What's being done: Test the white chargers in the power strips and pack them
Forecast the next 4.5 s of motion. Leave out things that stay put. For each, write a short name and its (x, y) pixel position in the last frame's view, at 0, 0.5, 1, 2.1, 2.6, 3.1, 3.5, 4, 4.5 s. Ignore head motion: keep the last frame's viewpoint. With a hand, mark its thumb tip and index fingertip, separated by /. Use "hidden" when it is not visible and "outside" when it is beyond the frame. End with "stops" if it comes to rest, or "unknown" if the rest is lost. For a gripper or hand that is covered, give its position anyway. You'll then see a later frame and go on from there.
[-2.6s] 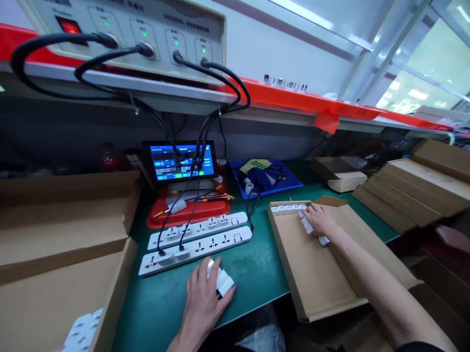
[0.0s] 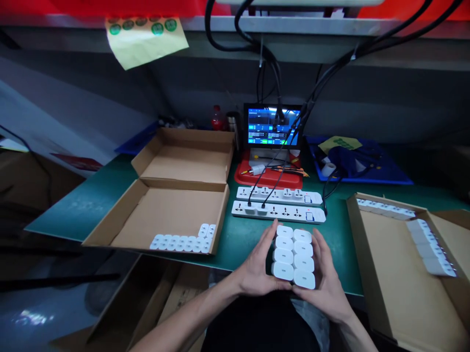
stack of white chargers: (283, 253) (280, 240) (276, 241) (245, 218) (279, 247) stops
stack of white chargers: (303, 258) (300, 244) (295, 244) (280, 260) (307, 247) stops
left hand: (293, 295)/(274, 220) (289, 281)/(271, 208) (286, 281)/(267, 209) (258, 246)/(238, 195) (282, 271)/(292, 252) (288, 228)/(292, 215) (280, 215)/(287, 211) (285, 217)/(290, 209) (250, 205)/(252, 206)
right hand: (294, 282)/(315, 231) (289, 268)/(309, 215) (285, 270)/(304, 215) (279, 286)/(279, 237) (308, 270)/(292, 259) (313, 218)/(305, 211) (307, 214)/(298, 207) (307, 216)/(298, 210) (264, 206)/(264, 206)

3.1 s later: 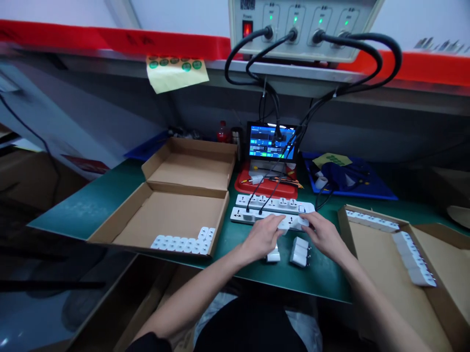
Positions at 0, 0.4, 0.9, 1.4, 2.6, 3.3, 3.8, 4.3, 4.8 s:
black test cable: (254, 192) (254, 192) (254, 192) (254, 192) (288, 195) (284, 192) stops
black test cable: (269, 196) (269, 196) (269, 196) (270, 196) (305, 201) (301, 200) stops
pair of white chargers: (252, 217) (252, 217) (252, 217) (252, 217) (252, 217) (253, 215) (254, 207) (242, 220) (190, 236)
left hand: (281, 232)/(286, 221) (275, 222)/(282, 218) (279, 223)/(285, 216) (248, 211)/(249, 211) (284, 215)/(284, 218) (246, 217)/(250, 211) (250, 208)/(254, 201) (251, 226)/(247, 205) (200, 217)/(195, 230)
right hand: (305, 225)/(298, 218) (299, 222)/(292, 215) (300, 224)/(292, 218) (260, 212)/(261, 213) (297, 217)/(298, 221) (267, 219)/(263, 215) (264, 210)/(258, 203) (281, 233)/(280, 222) (296, 244)/(293, 238)

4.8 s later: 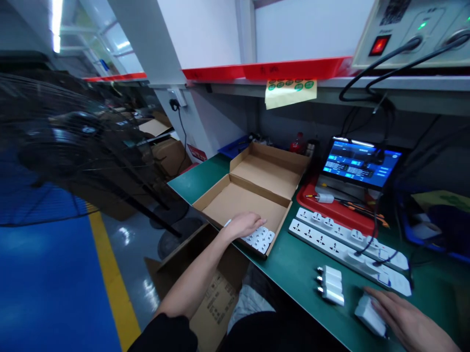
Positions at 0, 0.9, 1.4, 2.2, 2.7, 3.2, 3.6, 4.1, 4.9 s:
black test cable: (375, 233) (375, 233) (375, 233) (366, 229) (374, 231) (376, 236) (362, 226) (323, 208) (323, 210)
black test cable: (397, 249) (397, 249) (398, 246) (392, 247) (388, 251) (394, 258) (380, 242) (343, 224) (339, 225)
left hand: (265, 220)/(256, 229) (323, 283)/(329, 273) (305, 234)/(310, 235) (354, 252)/(352, 255) (358, 252)/(357, 254) (359, 259)/(357, 257) (354, 247)/(352, 250) (312, 227)/(311, 230) (312, 227)/(313, 231)
right hand: (370, 300)/(362, 288) (335, 248)/(323, 237) (361, 258)/(358, 259) (373, 259)/(372, 260) (377, 258)/(378, 262) (383, 262)/(385, 268) (368, 247)/(368, 253) (330, 237)/(330, 241) (327, 237)/(327, 241)

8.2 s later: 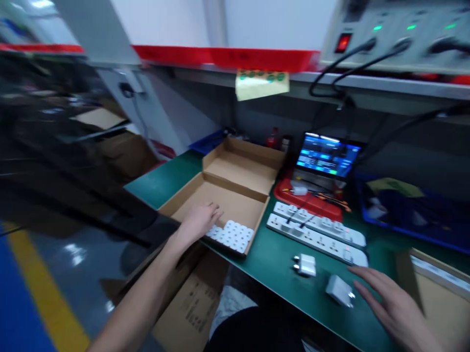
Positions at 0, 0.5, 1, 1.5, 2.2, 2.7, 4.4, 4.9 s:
black test cable: (297, 210) (297, 210) (297, 210) (297, 210) (302, 205) (333, 215) (344, 220) (344, 220)
black test cable: (312, 215) (312, 215) (312, 215) (312, 215) (327, 214) (361, 231) (362, 236) (362, 236)
pair of white chargers: (211, 223) (199, 223) (199, 223) (199, 223) (199, 223) (199, 223) (199, 223) hidden
pair of white chargers: (293, 231) (293, 231) (293, 231) (293, 231) (293, 231) (293, 231) (312, 231) (224, 200)
white charger: hidden hidden (345, 301) (345, 301) (345, 301) (345, 301) (345, 301) (338, 286)
left hand: (224, 212)/(223, 214) (314, 285)/(316, 285) (329, 245)/(329, 243) (328, 248)/(331, 246) (291, 224)/(293, 226) (332, 239)/(333, 243) (305, 221)/(310, 217) (229, 204)/(227, 198)
right hand: (355, 284)/(345, 271) (351, 281)/(345, 279) (352, 256)/(341, 243) (347, 257)/(339, 245) (312, 226)/(312, 228) (350, 247)/(347, 251) (317, 232)/(310, 221) unknown

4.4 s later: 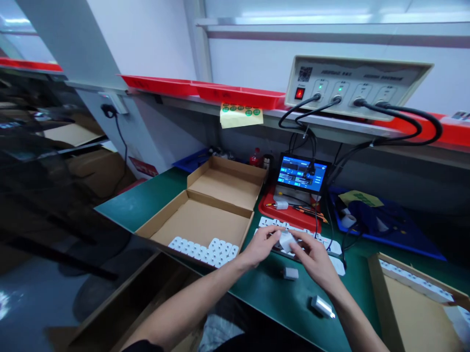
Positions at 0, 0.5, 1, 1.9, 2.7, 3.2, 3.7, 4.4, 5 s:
black test cable: (316, 225) (316, 225) (316, 225) (316, 225) (316, 225) (300, 221) (279, 216) (282, 219) (282, 219)
black test cable: (332, 235) (332, 235) (332, 235) (332, 235) (333, 239) (324, 240) (296, 226) stops
pair of white chargers: (286, 241) (204, 218) (164, 238) stops
white charger: (290, 274) (290, 274) (290, 274) (275, 249) hidden hidden (271, 243) stops
white charger: (322, 307) (315, 294) (309, 281) (285, 249) stops
left hand: (281, 232)/(287, 228) (210, 221)/(208, 215) (189, 222)/(182, 230) (273, 255)/(278, 246) (290, 245)/(287, 239) (299, 239)/(299, 243) (273, 232)/(274, 236) (272, 236)/(273, 240) (300, 254)/(303, 251)

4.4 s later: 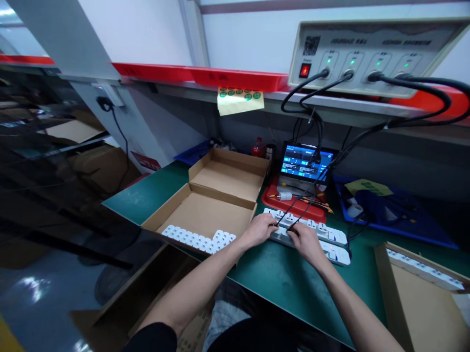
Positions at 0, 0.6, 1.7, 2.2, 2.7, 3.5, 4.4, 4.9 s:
pair of white chargers: hidden (321, 247) (210, 213) hidden hidden hidden hidden hidden
row of white chargers: outside outside outside outside outside outside (452, 300) (446, 295)
left hand: (276, 227)/(277, 231) (305, 246)/(308, 242) (222, 216)/(220, 208) unknown
right hand: (289, 231)/(288, 233) (330, 253)/(324, 246) unknown

